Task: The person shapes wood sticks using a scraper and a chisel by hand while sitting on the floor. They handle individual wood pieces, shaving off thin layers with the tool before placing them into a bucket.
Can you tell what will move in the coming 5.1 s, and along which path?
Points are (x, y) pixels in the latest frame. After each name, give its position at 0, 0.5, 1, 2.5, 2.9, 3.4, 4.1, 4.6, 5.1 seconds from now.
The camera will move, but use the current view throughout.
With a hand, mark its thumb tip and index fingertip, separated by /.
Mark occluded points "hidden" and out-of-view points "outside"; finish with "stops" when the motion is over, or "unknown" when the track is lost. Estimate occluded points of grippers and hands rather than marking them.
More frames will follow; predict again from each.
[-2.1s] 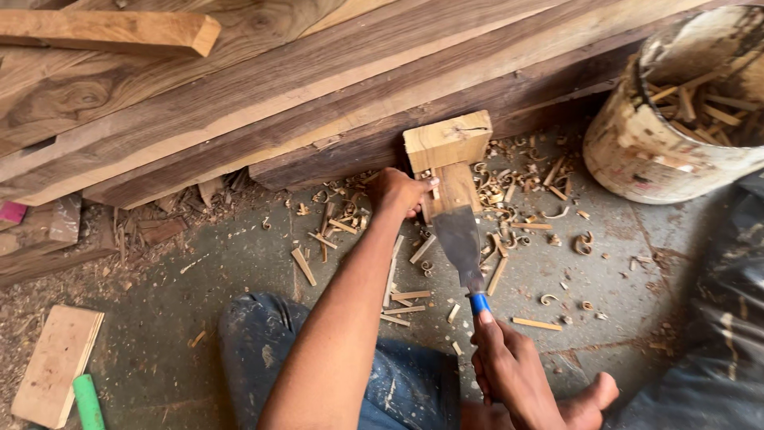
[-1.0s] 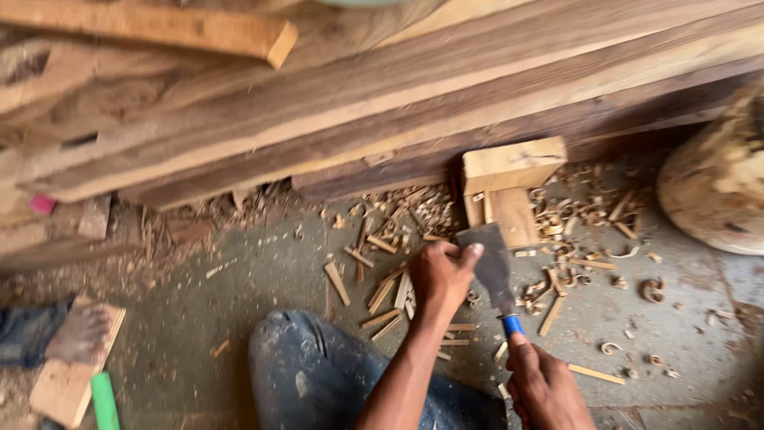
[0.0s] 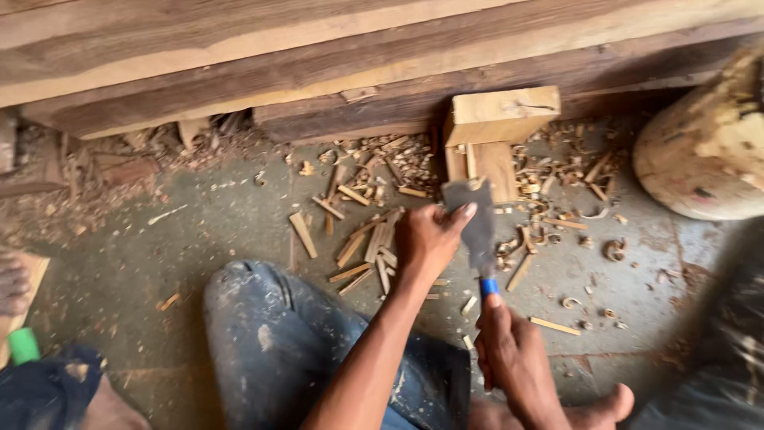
wide chisel with blue collar: (486, 271) (486, 264) (478, 230) (594, 314) (580, 305) (569, 294) (583, 293) (578, 295) (574, 290)
thin pale wood stick: (412, 191) (412, 191) (412, 191) (412, 191) (412, 191) (429, 194) (434, 214) (434, 212) (444, 203)
left hand: (469, 213)/(449, 235) (468, 205)/(434, 208) (467, 176)/(444, 192) (480, 200)/(480, 199) (346, 217)/(348, 221) (419, 201)/(426, 192) (433, 220)/(433, 198) (432, 218)/(428, 193) (444, 216)/(441, 203)
right hand: (495, 297)/(480, 336) (492, 283)/(479, 325) (487, 261)/(478, 300) (583, 346)/(566, 372) (556, 344)/(554, 361) (542, 333)/(541, 347) (551, 331)/(549, 352) (548, 331)/(549, 353) (545, 325)/(543, 344)

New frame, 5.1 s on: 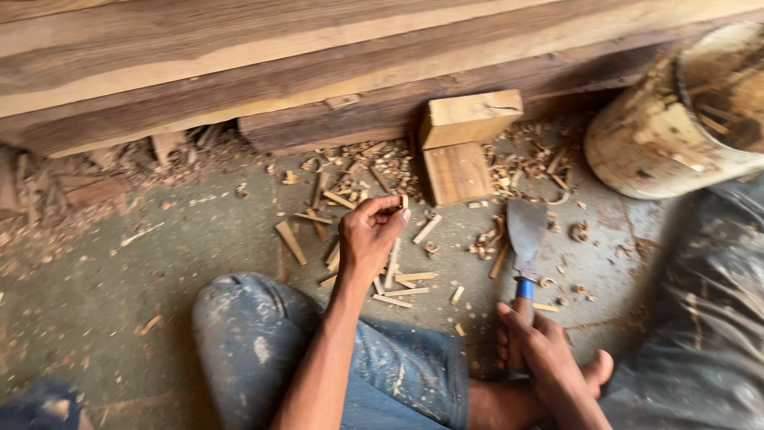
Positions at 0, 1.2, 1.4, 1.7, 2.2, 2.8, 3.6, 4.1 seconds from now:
wide chisel with blue collar: (525, 272) (519, 272) (517, 273) (518, 274) (515, 271) (479, 261) stops
thin pale wood stick: (405, 203) (438, 154) (433, 156) (441, 154) (458, 160) stops
left hand: (406, 216)/(402, 203) (447, 195)/(415, 165) (437, 170)/(425, 163) (439, 161)/(433, 164) (438, 154)/(424, 165) (463, 273)/(467, 236) stops
right hand: (504, 307)/(504, 325) (497, 307)/(495, 320) (495, 309)/(494, 323) (497, 310)/(496, 323) (505, 314)/(509, 301) (487, 294)/(479, 285) (488, 287)/(477, 281) (485, 288)/(472, 285)

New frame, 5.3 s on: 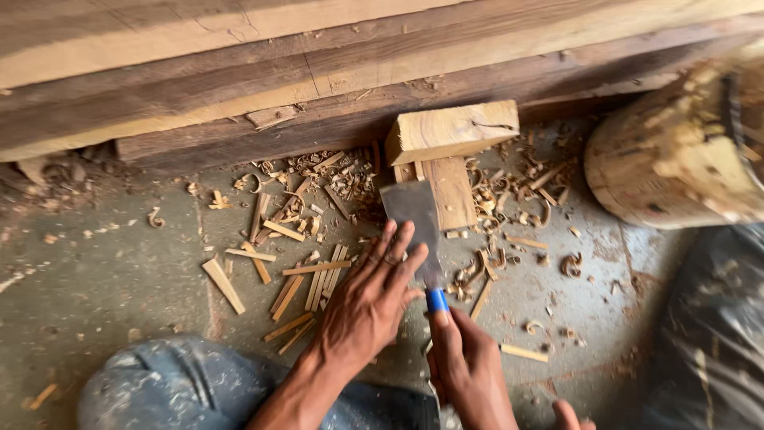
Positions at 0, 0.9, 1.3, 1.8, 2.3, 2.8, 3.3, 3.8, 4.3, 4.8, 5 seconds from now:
wide chisel with blue collar: (433, 283) (483, 310) (483, 318) (423, 297) (421, 294) (422, 300) (422, 286) (429, 301) (429, 306) (430, 261) (518, 330)
left hand: (416, 274)/(419, 229) (415, 168)/(408, 167) (397, 161)/(397, 176) (394, 230)/(384, 232) (391, 229)/(380, 234) (385, 237)/(371, 249) (393, 219)/(381, 236) (392, 235)/(382, 250) (392, 234)/(376, 250) (391, 178)/(371, 198) (404, 188)/(392, 197)
right hand: (436, 295)/(422, 312) (531, 383)/(465, 340) (521, 392)/(466, 346) (434, 338)/(413, 351) (432, 334)/(415, 347) (431, 326)/(413, 338) (427, 325)/(407, 329) (437, 336)/(424, 363) (435, 332)/(433, 365) (445, 299)/(430, 319) (522, 363)/(493, 373)

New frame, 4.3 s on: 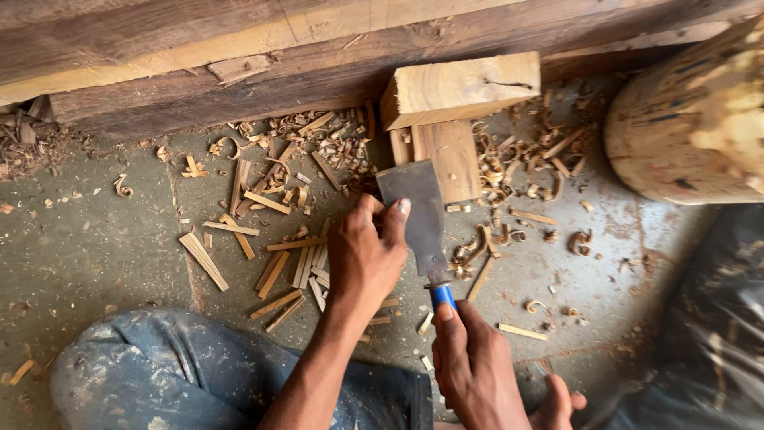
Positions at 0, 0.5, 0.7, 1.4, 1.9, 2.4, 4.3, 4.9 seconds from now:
wide chisel with blue collar: (438, 278) (439, 234) (528, 302) (547, 318) (562, 317) (536, 304) (547, 332) (547, 339)
thin pale wood stick: (418, 143) (418, 143) (418, 143) (470, 230) (623, 288) (756, 245) hidden hidden
left hand: (400, 206)/(385, 223) (400, 149)/(379, 170) (414, 159)/(401, 168) (466, 230)/(469, 213) (625, 289)/(615, 264) (758, 242)/outside (455, 243)/(450, 237) (381, 263)/(376, 256)
right hand: (443, 303)/(441, 337) (454, 270)/(439, 291) (532, 335)/(502, 346) (556, 353)/(511, 355) (565, 351)/(524, 354) (535, 338)/(499, 339) (559, 387)/(533, 367) (517, 404)/(491, 377)

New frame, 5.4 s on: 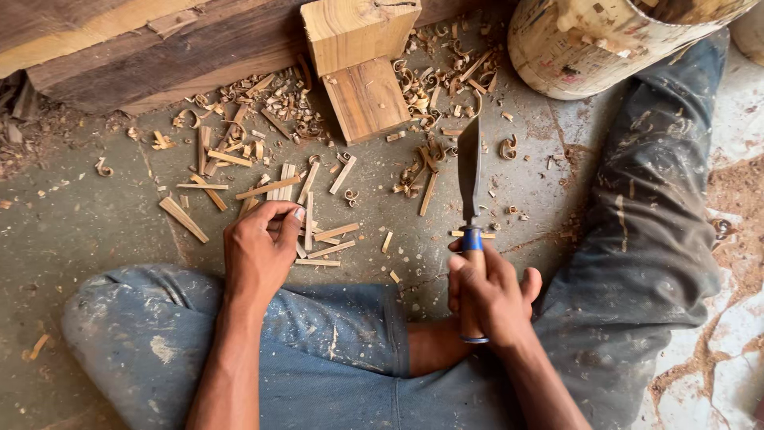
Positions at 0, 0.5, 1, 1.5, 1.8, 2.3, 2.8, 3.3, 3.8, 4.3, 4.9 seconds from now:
wide chisel with blue collar: (470, 222) (525, 193) (514, 202) (502, 199) (497, 202) (500, 195) (500, 196) (494, 206) (497, 199) (502, 197) (492, 201)
right hand: (454, 266)/(451, 255) (499, 211)/(509, 220) (506, 216)/(535, 226) (501, 211)/(531, 221) (497, 211)/(524, 223) (495, 210)/(522, 223) (491, 213)/(517, 224) stops

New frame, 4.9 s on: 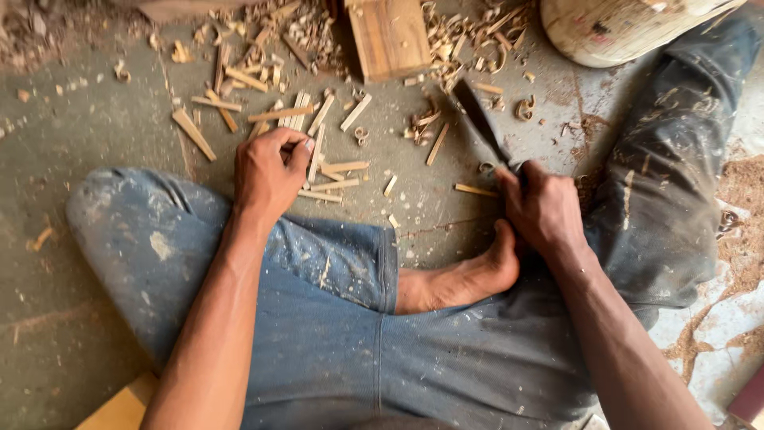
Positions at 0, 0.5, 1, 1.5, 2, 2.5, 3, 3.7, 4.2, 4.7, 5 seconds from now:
wide chisel with blue collar: (507, 161) (571, 149) (594, 146) (599, 146) (595, 142) (585, 142) (584, 145) (577, 147) (564, 148) (557, 135) (526, 145)
flat brown wood stick: (345, 166) (345, 166) (378, 160) (391, 181) stops
thin pale wood stick: (334, 184) (334, 184) (334, 184) (334, 184) (352, 189) (356, 187) (351, 183) (364, 180) (358, 82) (360, 59) (353, 50)
left hand: (304, 145)/(303, 144) (303, 151)/(305, 140) (350, 178)/(353, 161) (350, 177)/(346, 156) (356, 188)/(356, 180) (367, 180)/(358, 151) (363, 170)/(374, 156) (374, 168)/(382, 154) (369, 84)/(362, 67) (364, 59)/(363, 62) (360, 30)/(353, 42)
right hand: (500, 174)/(526, 191) (562, 158)/(549, 182) (578, 150)/(567, 169) (580, 150)/(571, 169) (577, 144)/(567, 162) (568, 151)/(559, 164) (567, 153)/(557, 166) (562, 156)/(549, 168) (549, 164)/(540, 172) (541, 159)/(530, 164) (507, 203)/(502, 185)

